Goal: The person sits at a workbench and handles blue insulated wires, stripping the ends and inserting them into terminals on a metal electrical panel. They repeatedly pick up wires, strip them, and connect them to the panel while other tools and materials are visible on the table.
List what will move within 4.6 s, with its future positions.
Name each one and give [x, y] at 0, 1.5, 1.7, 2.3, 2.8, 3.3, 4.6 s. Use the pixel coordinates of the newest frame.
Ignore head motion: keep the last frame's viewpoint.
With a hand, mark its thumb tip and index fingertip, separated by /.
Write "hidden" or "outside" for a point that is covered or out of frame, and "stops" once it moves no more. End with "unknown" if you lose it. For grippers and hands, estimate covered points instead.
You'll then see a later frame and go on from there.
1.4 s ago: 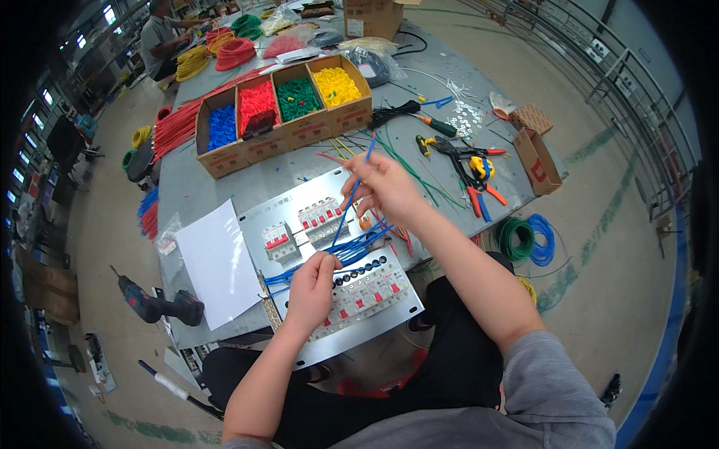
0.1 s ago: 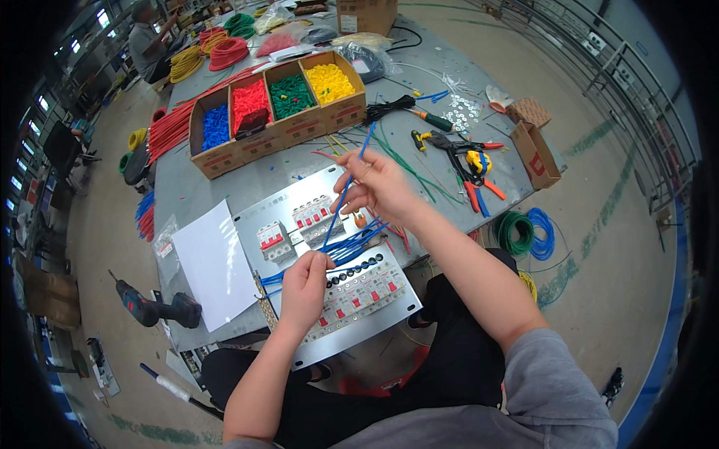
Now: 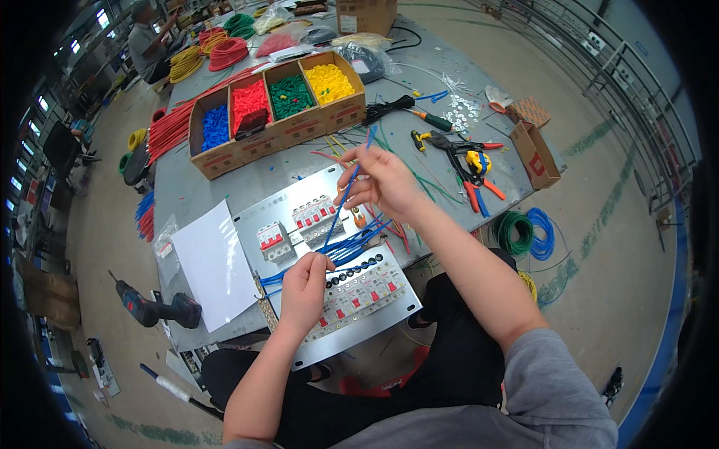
blue insulated wire: [346, 192] [363, 197] [362, 195] [357, 197] [345, 185] [343, 187] [304, 237]
left hand: [322, 257]/[331, 270] [323, 258]/[334, 276] [323, 259]/[335, 278] [324, 260]/[335, 279] [310, 252]/[314, 282] [307, 253]/[311, 279] [293, 280]/[289, 270]
right hand: [361, 151]/[346, 164] [401, 135]/[388, 133] [386, 146]/[378, 139] [377, 149]/[374, 135] [334, 197]/[333, 189] [335, 191]/[336, 183] [349, 213]/[348, 209]

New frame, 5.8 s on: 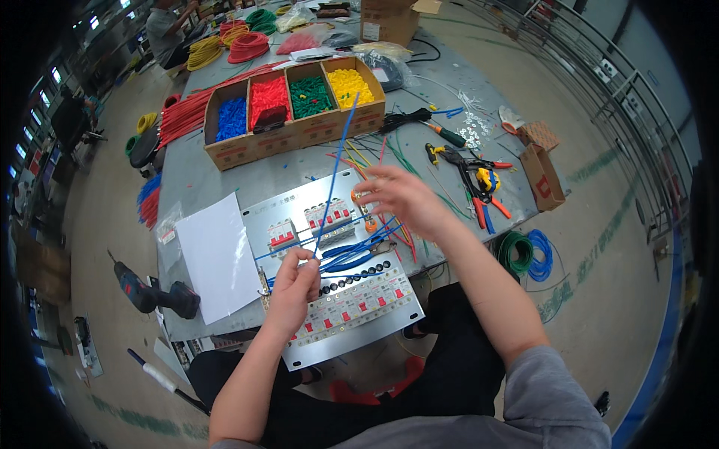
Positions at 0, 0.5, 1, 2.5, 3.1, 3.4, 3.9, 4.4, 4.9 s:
blue insulated wire: [334, 180] [389, 178] [397, 185] [375, 171] [379, 182] [379, 182] [380, 201] [378, 190] [382, 182]
left hand: [314, 261]/[317, 264] [340, 249]/[338, 274] [348, 254]/[341, 273] [333, 243]/[336, 263] [334, 251]/[330, 268] [333, 253]/[330, 267] [332, 266]/[327, 280] [331, 267]/[333, 286] [332, 264]/[335, 285]
right hand: [385, 176]/[372, 168] [403, 144]/[398, 134] [420, 141]/[420, 127] [348, 209]/[356, 190] [378, 172]/[376, 163] [385, 167]/[382, 162] [419, 146]/[404, 153] [391, 162]/[383, 165] [393, 160]/[390, 156]

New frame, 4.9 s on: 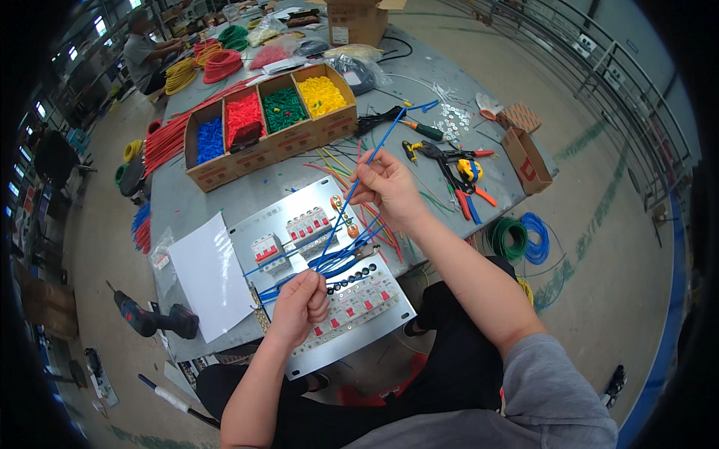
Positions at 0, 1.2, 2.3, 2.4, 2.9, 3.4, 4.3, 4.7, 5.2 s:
blue insulated wire: [354, 187] [347, 182] [344, 190] [346, 189] [352, 202] [349, 208] [319, 218] [299, 238] [302, 244]
left hand: [315, 273]/[320, 293] [311, 271]/[314, 293] [312, 274]/[312, 294] [312, 275]/[311, 296] [308, 293]/[305, 312] [306, 305]/[302, 322] [268, 278]/[269, 279] [246, 274]/[244, 267] [263, 275]/[256, 265]
right hand: [363, 165]/[361, 161] [323, 227]/[324, 222] [325, 222]/[327, 207] [330, 214]/[332, 195] [370, 169]/[368, 155] [376, 157]/[371, 146] [376, 163]/[372, 169] [366, 209]/[366, 205] [360, 220]/[358, 210]

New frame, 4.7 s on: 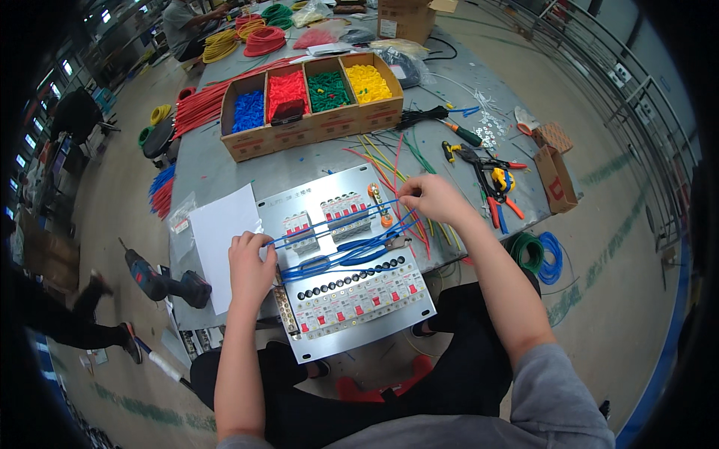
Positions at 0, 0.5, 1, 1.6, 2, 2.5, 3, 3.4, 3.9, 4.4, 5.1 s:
blue insulated wire: [333, 220] [334, 227] [309, 239] stops
blue insulated wire: hidden hidden hidden hidden hidden [359, 199] [396, 180] [389, 175] [388, 178] [364, 185] [370, 187]
left hand: [271, 249]/[270, 242] [289, 252]/[283, 242] [298, 254]/[292, 239] [324, 268]/[324, 267] [323, 267]/[315, 265] [318, 256]/[326, 268] [362, 247]/[361, 264] [357, 241]/[359, 254] [357, 245]/[358, 258] [337, 257]/[335, 269] [331, 263]/[329, 282]
right hand: [403, 201]/[403, 198] [395, 212]/[394, 201] [379, 237]/[378, 230] [375, 256]/[372, 252] [367, 245]/[366, 237] [398, 200]/[392, 188] [388, 188]/[381, 184] [364, 217]/[363, 200] [376, 197]/[370, 182] [385, 158]/[378, 150] [389, 151]/[384, 147]

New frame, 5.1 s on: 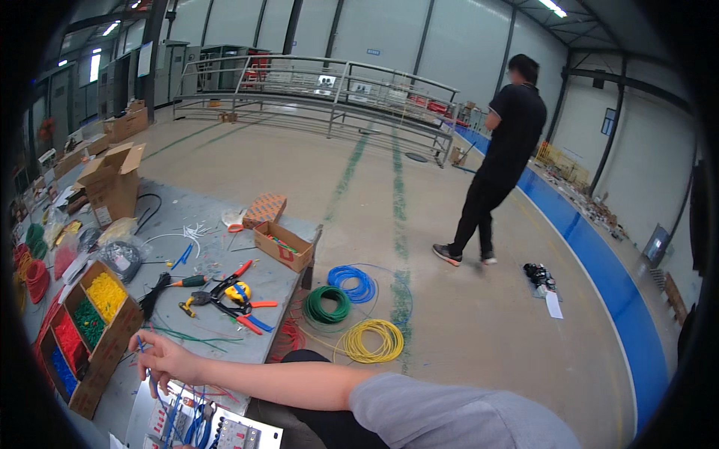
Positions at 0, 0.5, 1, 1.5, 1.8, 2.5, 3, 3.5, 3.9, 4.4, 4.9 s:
blue insulated wire: [152, 384] [158, 392] [162, 391] [158, 391] [158, 390] [158, 388] [162, 405] [155, 400] [156, 401] [156, 395] [162, 392]
right hand: [137, 356]/[134, 352] [149, 365]/[135, 349] [144, 342]/[141, 347] [144, 368]/[143, 365] [150, 386]/[147, 381] [167, 430]/[160, 422] [154, 404]/[169, 431] [161, 429]/[161, 434] [164, 431]/[156, 425] [156, 412]/[147, 400] [147, 362]/[144, 357]

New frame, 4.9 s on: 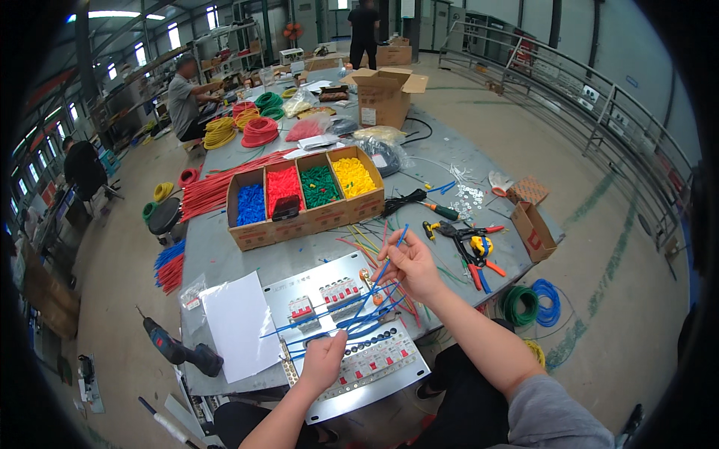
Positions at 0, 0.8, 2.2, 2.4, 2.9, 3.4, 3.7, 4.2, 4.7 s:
left hand: [341, 333]/[338, 359] [338, 338]/[337, 362] [334, 338]/[327, 352] [336, 334]/[331, 358] [335, 330]/[332, 358] [317, 323]/[331, 343] [329, 325]/[336, 342] [337, 327]/[335, 341] [338, 327]/[334, 338]
right hand: [390, 249]/[388, 244] [407, 233]/[395, 237] [404, 231]/[386, 249] [403, 230]/[386, 243] [393, 237]/[385, 241] [389, 241]/[383, 243] [364, 268]/[359, 270] [359, 281]/[348, 298] [362, 281]/[349, 291]

